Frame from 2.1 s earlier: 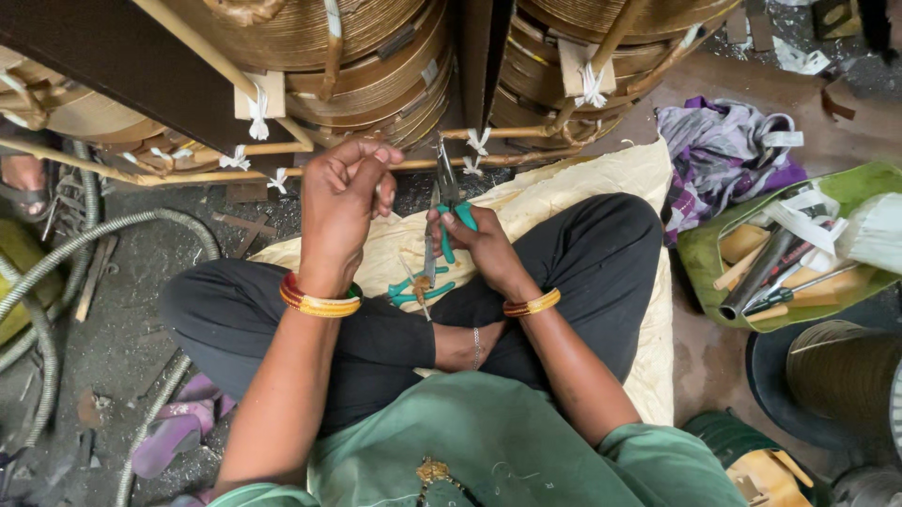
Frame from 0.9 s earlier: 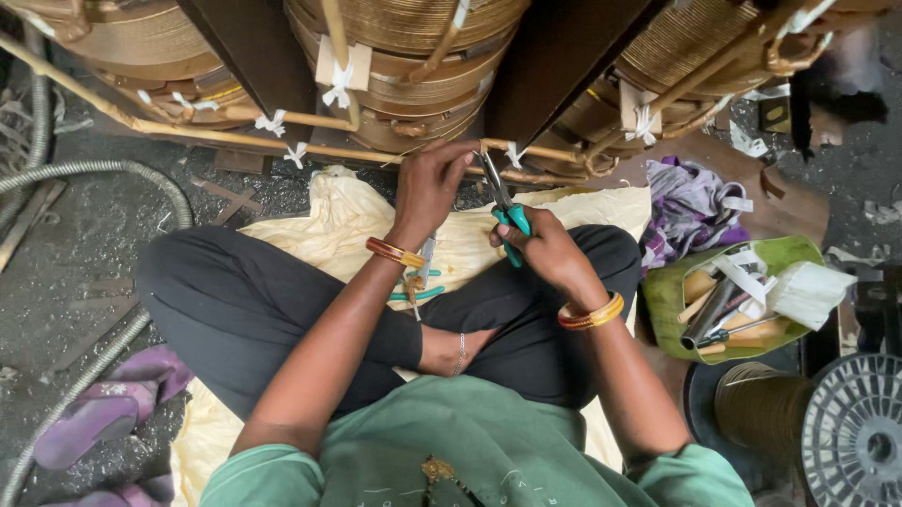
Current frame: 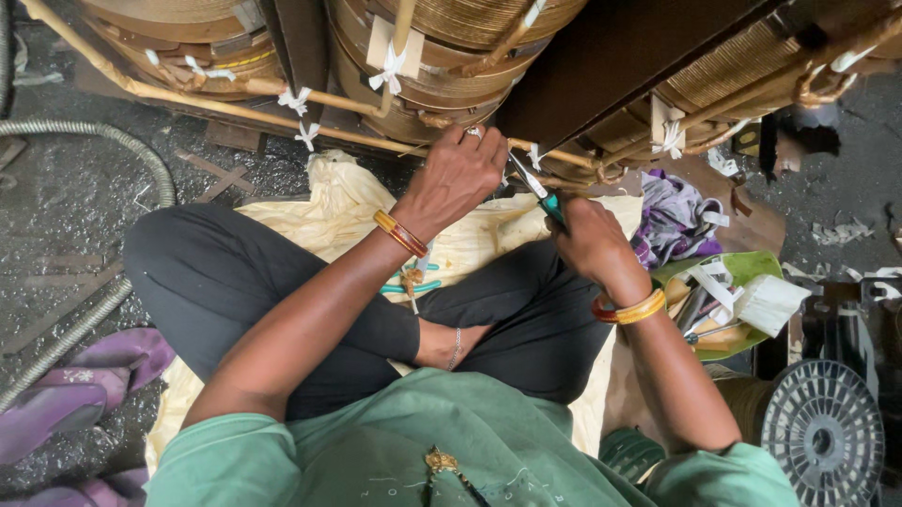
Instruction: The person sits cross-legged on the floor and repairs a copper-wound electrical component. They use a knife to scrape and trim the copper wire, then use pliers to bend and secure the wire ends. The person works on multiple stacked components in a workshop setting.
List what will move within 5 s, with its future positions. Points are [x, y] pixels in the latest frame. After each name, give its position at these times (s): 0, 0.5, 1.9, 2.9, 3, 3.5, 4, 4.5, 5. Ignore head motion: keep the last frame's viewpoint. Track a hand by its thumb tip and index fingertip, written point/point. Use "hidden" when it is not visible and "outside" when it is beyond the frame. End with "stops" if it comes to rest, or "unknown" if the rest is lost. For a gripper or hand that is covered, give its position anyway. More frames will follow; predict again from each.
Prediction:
teal-handled long-nose pliers: [545, 199] [553, 190] [530, 202] [501, 222] [516, 221] [527, 206] [495, 224] [520, 210] [517, 213]
left hand: [490, 164]/[489, 147] [485, 160]/[493, 139] [464, 163]/[478, 138] [461, 172]/[484, 151] [458, 168]/[477, 145] [458, 163]/[456, 155] [463, 176]/[483, 146] stops
right hand: [554, 226]/[564, 210] [552, 211]/[570, 215] [528, 223]/[532, 228] [495, 247]/[477, 233] [508, 239]/[497, 234] [520, 218]/[531, 241] [489, 247]/[468, 239] [516, 230]/[513, 239] [507, 231]/[502, 231]

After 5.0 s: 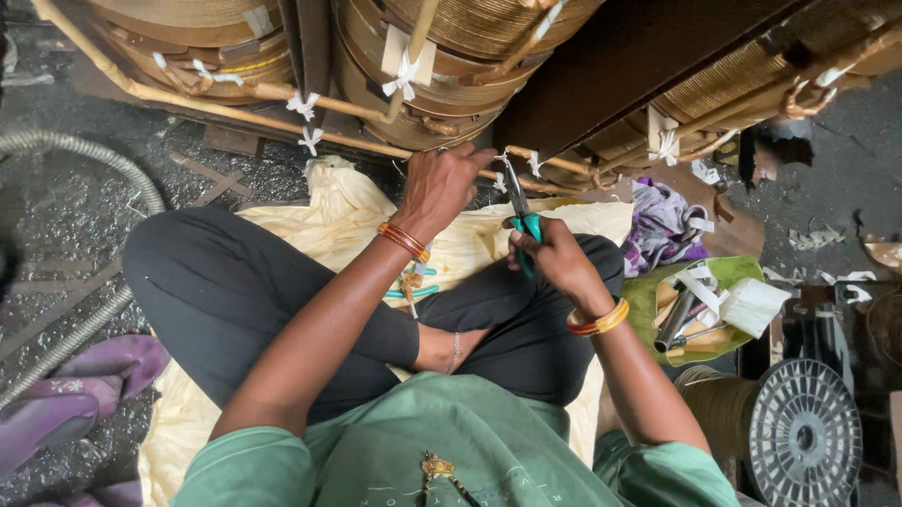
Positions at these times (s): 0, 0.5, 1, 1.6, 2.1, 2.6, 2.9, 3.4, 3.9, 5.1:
teal-handled long-nose pliers: [523, 217] [538, 213] [520, 218] [522, 231] [541, 220] [544, 208] [546, 210] [514, 214] [492, 260] [576, 231]
flat steel knife: [434, 251] [434, 251] [434, 251] [434, 251] [434, 251] [434, 251] [434, 251] [434, 251] [434, 251] [454, 211]
thin copper winding wire end: [434, 143] [434, 143] [434, 143] [434, 143] [434, 143] [434, 143] [434, 143] [434, 143] [434, 143] [492, 151]
left hand: [470, 183]/[491, 152] [505, 152]/[511, 149] [512, 150]/[517, 148] [508, 147]/[513, 143] [494, 143]/[506, 145] [497, 149]/[502, 153] [500, 150]/[509, 150] [512, 141]/[518, 140] [427, 209]/[440, 208] [472, 163]/[478, 167]
right hand: [513, 234]/[508, 234] [523, 222]/[544, 247] [530, 214]/[520, 239] [514, 251]/[500, 241] [546, 251]/[548, 215] [558, 232]/[559, 209] [538, 221]/[546, 214] [516, 219]/[503, 233] [481, 275]/[471, 279] [448, 230]/[459, 228]

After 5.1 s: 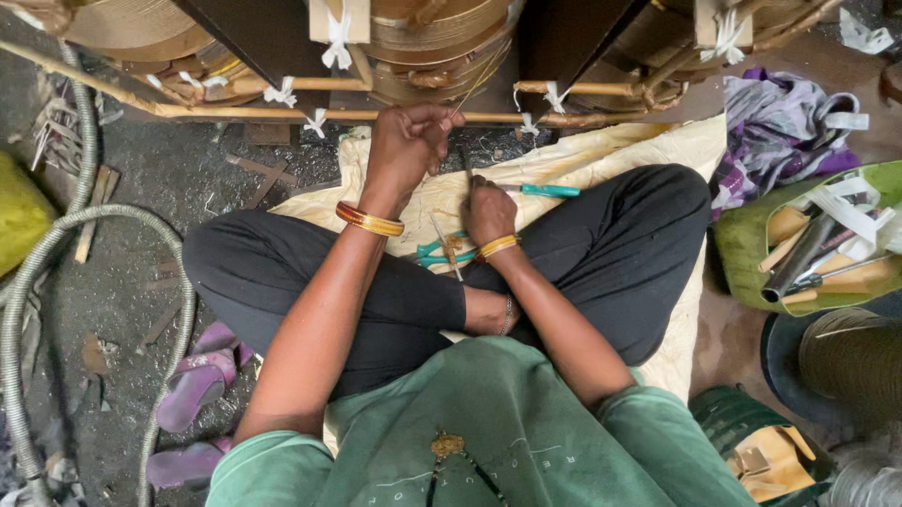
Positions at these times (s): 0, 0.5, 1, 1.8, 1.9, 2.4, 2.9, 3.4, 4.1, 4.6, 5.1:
flat steel knife: [468, 172] [492, 112] [511, 117] [482, 146] [487, 157] [498, 202] [476, 213] [515, 203] stops
thin white insulating sleeve: [447, 249] [447, 249] [447, 249] [447, 249] [447, 249] [447, 249] [447, 249] [448, 255] [401, 241] [469, 223] [457, 215]
thin copper winding wire end: [462, 104] [467, 103] [480, 102] [465, 113] [464, 123] [452, 138] [452, 139] [452, 139] [452, 139] [467, 119] [476, 113]
left hand: [450, 122]/[460, 124] [452, 128]/[460, 132] [465, 130]/[474, 135] [453, 142]/[460, 155] [453, 147]/[460, 158] [441, 157]/[442, 179] [445, 224]/[421, 229] [439, 224]/[436, 228] [376, 220]/[374, 221] [444, 133]/[453, 136] [464, 138]/[479, 130]
right hand: [465, 194]/[478, 189] [505, 137]/[504, 124] [517, 139]/[519, 131] [505, 165]/[508, 160] [510, 173]/[506, 163] [516, 222]/[509, 207] [473, 222]/[472, 205] [444, 248]/[448, 232] [430, 247]/[429, 216] [464, 213]/[455, 182] [455, 202]/[444, 168]

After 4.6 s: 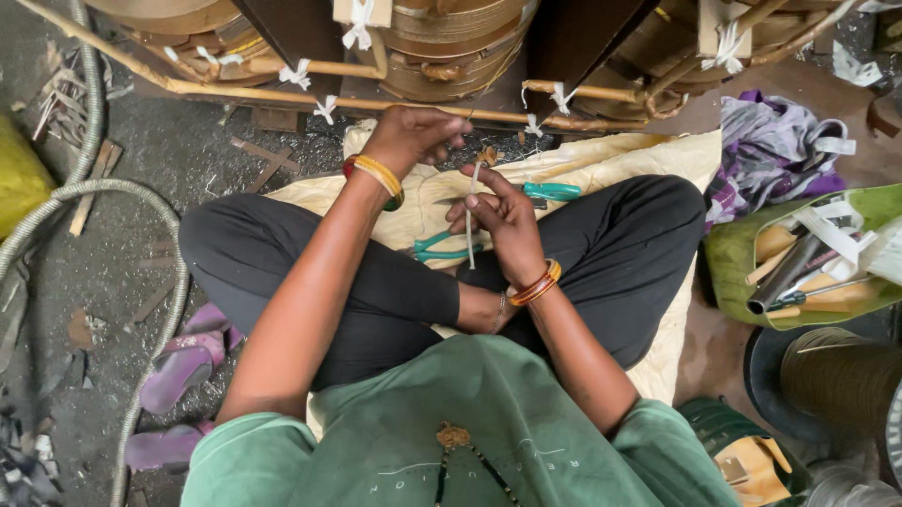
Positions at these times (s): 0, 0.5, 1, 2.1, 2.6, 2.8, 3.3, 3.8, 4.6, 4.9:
thin white insulating sleeve: [471, 214] [468, 192] [463, 190] [482, 163] [455, 202] [458, 179] [495, 168] [517, 138] [526, 92] [530, 86]
thin copper winding wire end: [475, 113] [485, 107] [487, 105] [496, 101] [497, 99] [497, 98] [498, 96] [513, 78] [501, 102] [495, 126]
left hand: [454, 122]/[462, 126] [474, 126]/[488, 120] [477, 132]/[487, 125] [482, 124]/[492, 129] [485, 125]/[491, 131] [489, 127]/[486, 134] [505, 118]/[501, 128] [508, 107]/[511, 99] [511, 93]/[511, 82] [505, 90]/[517, 105]
right hand: [468, 200]/[461, 170] [461, 188]/[452, 155] [457, 186]/[448, 154] [484, 159]/[469, 153] [479, 154]/[463, 153] [475, 154]/[461, 151] [484, 165]/[472, 157] [494, 154]/[486, 149] [495, 154]/[486, 150] [500, 146]/[491, 145]

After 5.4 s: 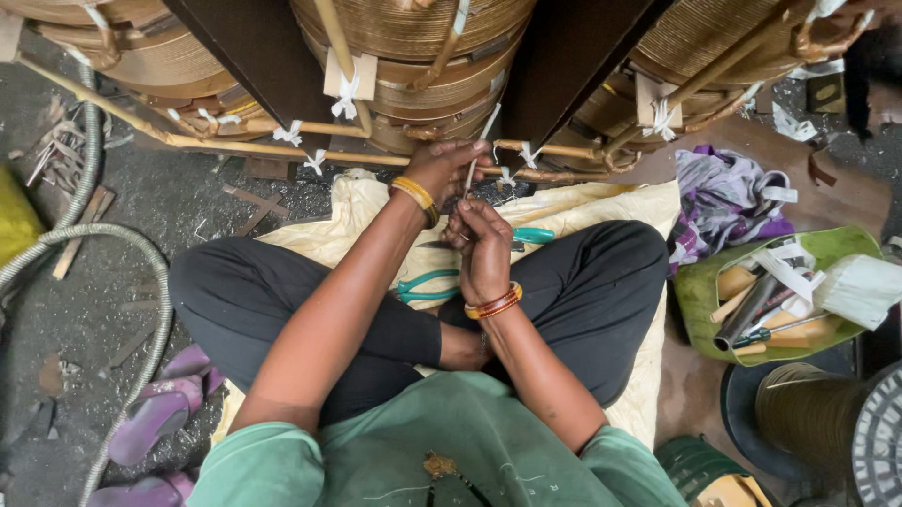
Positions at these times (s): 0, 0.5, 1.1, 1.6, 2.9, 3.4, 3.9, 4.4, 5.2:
thin white insulating sleeve: [482, 139] [485, 122] [483, 115] [486, 114] [487, 113] [495, 118] [521, 120] [528, 118] [525, 114]
thin copper winding wire end: [469, 183] [464, 184] [496, 170] [507, 157] [457, 145] [468, 151] [512, 148] [514, 147] [506, 145]
left hand: [480, 145]/[486, 151] [479, 139]/[481, 146] [474, 144]/[480, 139] [478, 141]/[483, 136] [485, 143]/[477, 142] [498, 154]/[494, 159] [522, 153]/[506, 152] [510, 150]/[518, 158] [506, 157]/[510, 155]
right hand: [465, 204]/[458, 210] [462, 205]/[459, 214] [515, 187]/[520, 197] [529, 178]/[540, 180] [580, 149]/[570, 144] [588, 152]/[580, 150] [602, 152]/[593, 149] [602, 152]/[595, 148] [508, 148]/[506, 147]

